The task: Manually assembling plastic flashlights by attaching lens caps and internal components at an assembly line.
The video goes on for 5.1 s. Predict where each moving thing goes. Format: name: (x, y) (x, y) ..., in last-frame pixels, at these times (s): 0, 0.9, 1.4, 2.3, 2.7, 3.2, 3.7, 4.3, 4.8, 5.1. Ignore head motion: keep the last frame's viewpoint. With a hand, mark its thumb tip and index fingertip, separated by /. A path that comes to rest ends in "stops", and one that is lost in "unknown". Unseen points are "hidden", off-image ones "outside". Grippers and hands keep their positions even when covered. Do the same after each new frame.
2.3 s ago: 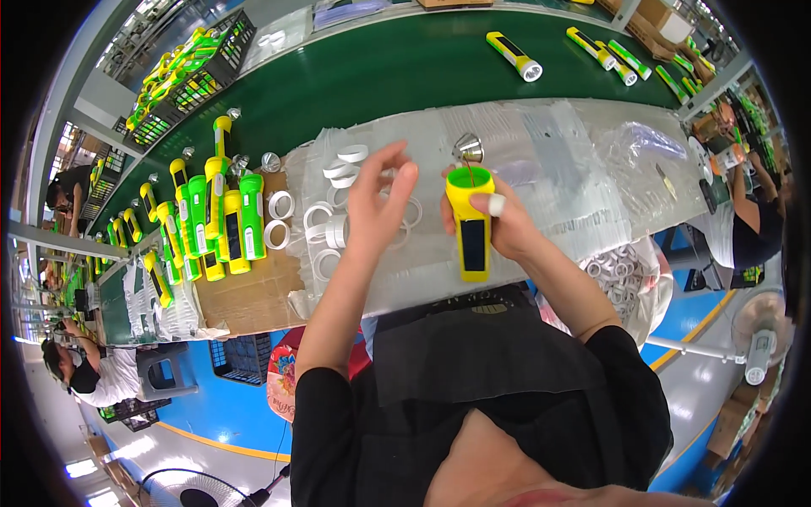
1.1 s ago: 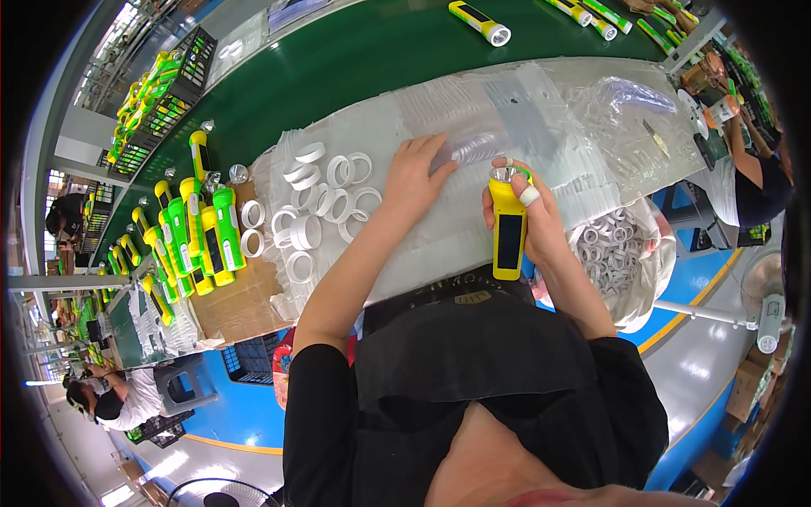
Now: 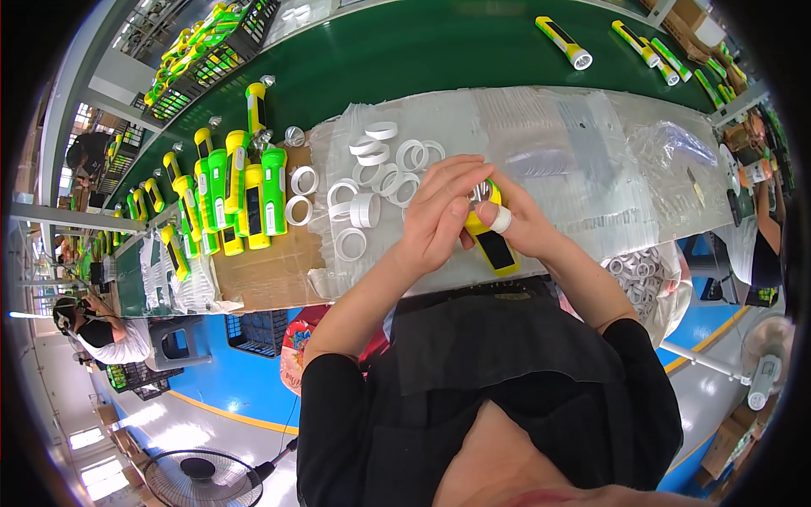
yellow and green flashlight: (490, 231) (530, 221) (531, 220) (542, 210) (543, 206) (530, 207) (503, 233) (500, 248) (504, 252) (499, 245)
left hand: (464, 200)/(487, 169) (492, 178)/(501, 175) (488, 192)/(488, 174) (493, 190)/(492, 186) (485, 180)/(484, 172) (464, 154)/(473, 143) (464, 155)/(475, 158) (503, 198)/(511, 183) (513, 228)/(521, 195) (523, 260)/(524, 179)
right hand: (475, 204)/(454, 181) (490, 225)/(501, 179) (491, 230)/(500, 184) (495, 222)/(502, 183) (502, 215)/(506, 172) (491, 212)/(499, 171) (507, 194)/(477, 183) (488, 216)/(468, 191) (489, 222)/(472, 203) (488, 210)/(471, 179)

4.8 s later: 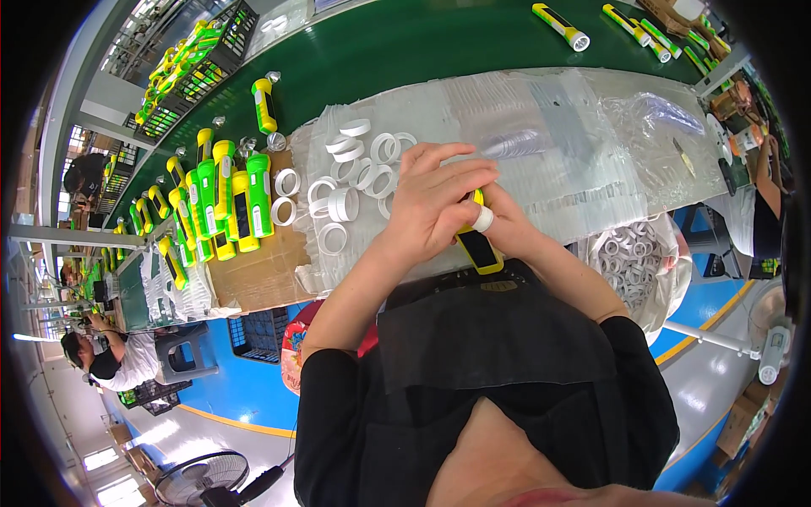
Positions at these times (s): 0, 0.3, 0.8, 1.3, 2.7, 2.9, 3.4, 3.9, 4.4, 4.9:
yellow and green flashlight: (475, 232) (467, 226) (466, 225) (464, 223) (438, 190) (445, 166) (440, 172) (451, 174) (466, 168) (471, 173)
white plastic lens ring: (333, 238) (333, 238) (333, 238) (333, 238) (333, 238) (333, 238) (366, 180) (422, 147) (475, 130) (481, 131)
left hand: (477, 205)/(488, 174) (488, 236)/(488, 157) (455, 199)/(474, 162) (449, 199)/(472, 161) (424, 193)/(398, 149) (351, 229)/(318, 213) (388, 201)/(358, 177) (448, 179)/(434, 145) (482, 175)/(470, 135) (496, 163)/(474, 133)
right hand: (458, 204)/(442, 188) (455, 192)/(439, 164) (463, 197)/(438, 179) (463, 202)/(435, 180) (454, 175)/(434, 146) (454, 143)/(438, 119) (437, 159)/(429, 134) (438, 153)/(426, 123) (489, 150)/(483, 112) (502, 147)/(487, 116)

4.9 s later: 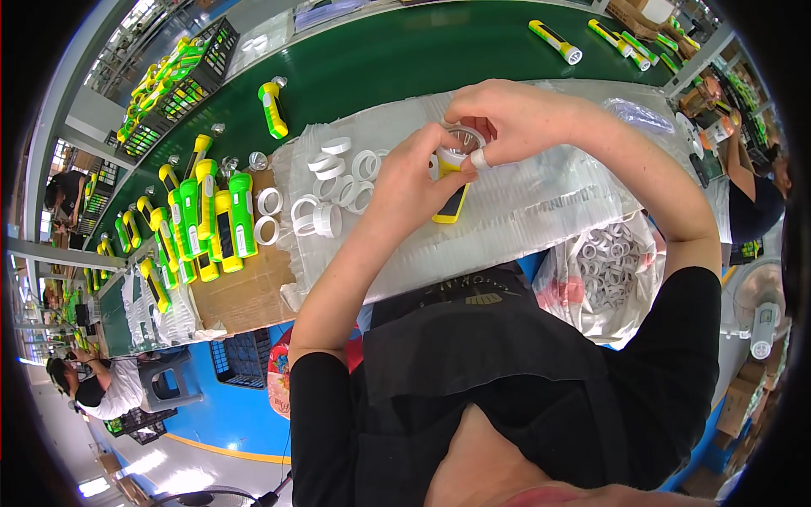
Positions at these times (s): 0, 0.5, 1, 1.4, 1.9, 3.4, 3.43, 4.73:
yellow and green flashlight: (452, 181) (454, 192) (453, 194) (450, 191) (443, 109) (540, 35) stops
yellow and green flashlight: (272, 109) (272, 109) (272, 109) (272, 109) (272, 109) (468, 247) (468, 245) (481, 238)
white plastic lens ring: (460, 142) (461, 142) (463, 144) (463, 147) (475, 84) (555, 48) stops
left hand: (474, 173)/(452, 145) (476, 169)/(454, 139) (479, 166)/(458, 140) (475, 172)/(458, 142) (450, 152)/(443, 113) (423, 161)/(458, 172) (432, 173)/(461, 178) (457, 203)/(473, 177)
right hand: (479, 158)/(464, 129) (460, 150)/(492, 121) (454, 166)/(466, 134) (457, 158)/(478, 125) (471, 73)/(463, 75) (450, 218)/(431, 211) (449, 218)/(430, 211) (461, 206)/(448, 190)

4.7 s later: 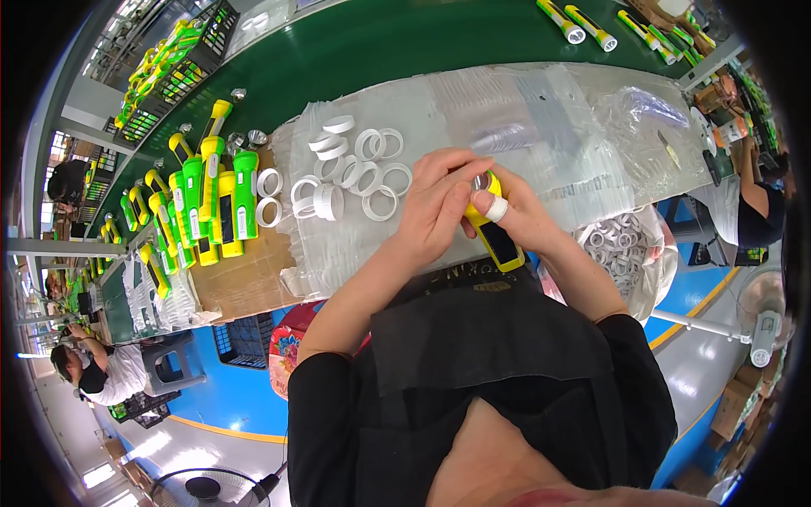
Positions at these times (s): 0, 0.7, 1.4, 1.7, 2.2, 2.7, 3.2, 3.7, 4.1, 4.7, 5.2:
yellow and green flashlight: (493, 228) (479, 228) (449, 159) (441, 161) (441, 157) (453, 150) (460, 156) (459, 162) (459, 156) (443, 100) (520, 15)
yellow and green flashlight: (215, 122) (215, 122) (215, 122) (215, 122) (215, 122) (215, 122) (215, 122) (215, 122) (215, 122) (215, 122) (239, 108)
white plastic lens ring: (370, 144) (370, 144) (364, 143) (362, 142) (414, 119) (455, 114) (469, 125) (469, 119) (471, 113) (471, 76) (544, 27)
left hand: (467, 190)/(485, 162) (443, 199)/(469, 166) (394, 136)/(378, 98) (372, 149)/(375, 118) (424, 154)/(416, 126) (456, 157)/(445, 122) (481, 156)/(459, 123) (479, 148)/(459, 119) (478, 143)/(461, 111) (454, 142)/(435, 98) (258, 116)/(238, 98)
right hand: (472, 193)/(457, 175) (455, 214)/(442, 187) (441, 139)/(428, 118) (430, 141)/(420, 119) (423, 134)/(415, 104) (468, 129)/(465, 96) (492, 141)/(470, 111) (465, 138)/(487, 99) (474, 131)/(469, 99) (466, 64)/(457, 65) (536, 21)/(547, 17)

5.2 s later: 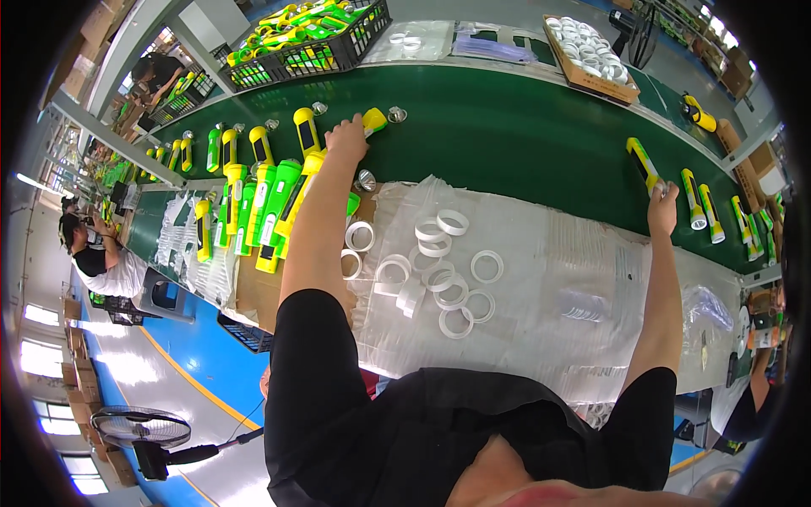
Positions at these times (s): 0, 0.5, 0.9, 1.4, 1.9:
yellow and green flashlight: (645, 166) (665, 182) stops
yellow and green flashlight: (359, 129) (561, 264) (542, 420) (535, 432) (589, 425)
white plastic lens ring: (659, 189) (673, 207) stops
left hand: (371, 142)/(360, 112) (535, 247)/(542, 201) (532, 277)/(560, 269) (533, 370)/(547, 357) (558, 301)/(566, 266)
right hand: (655, 179)/(665, 178) (557, 212)/(557, 193) (551, 359)/(520, 324) (520, 365)/(508, 337) (598, 354)/(585, 328)

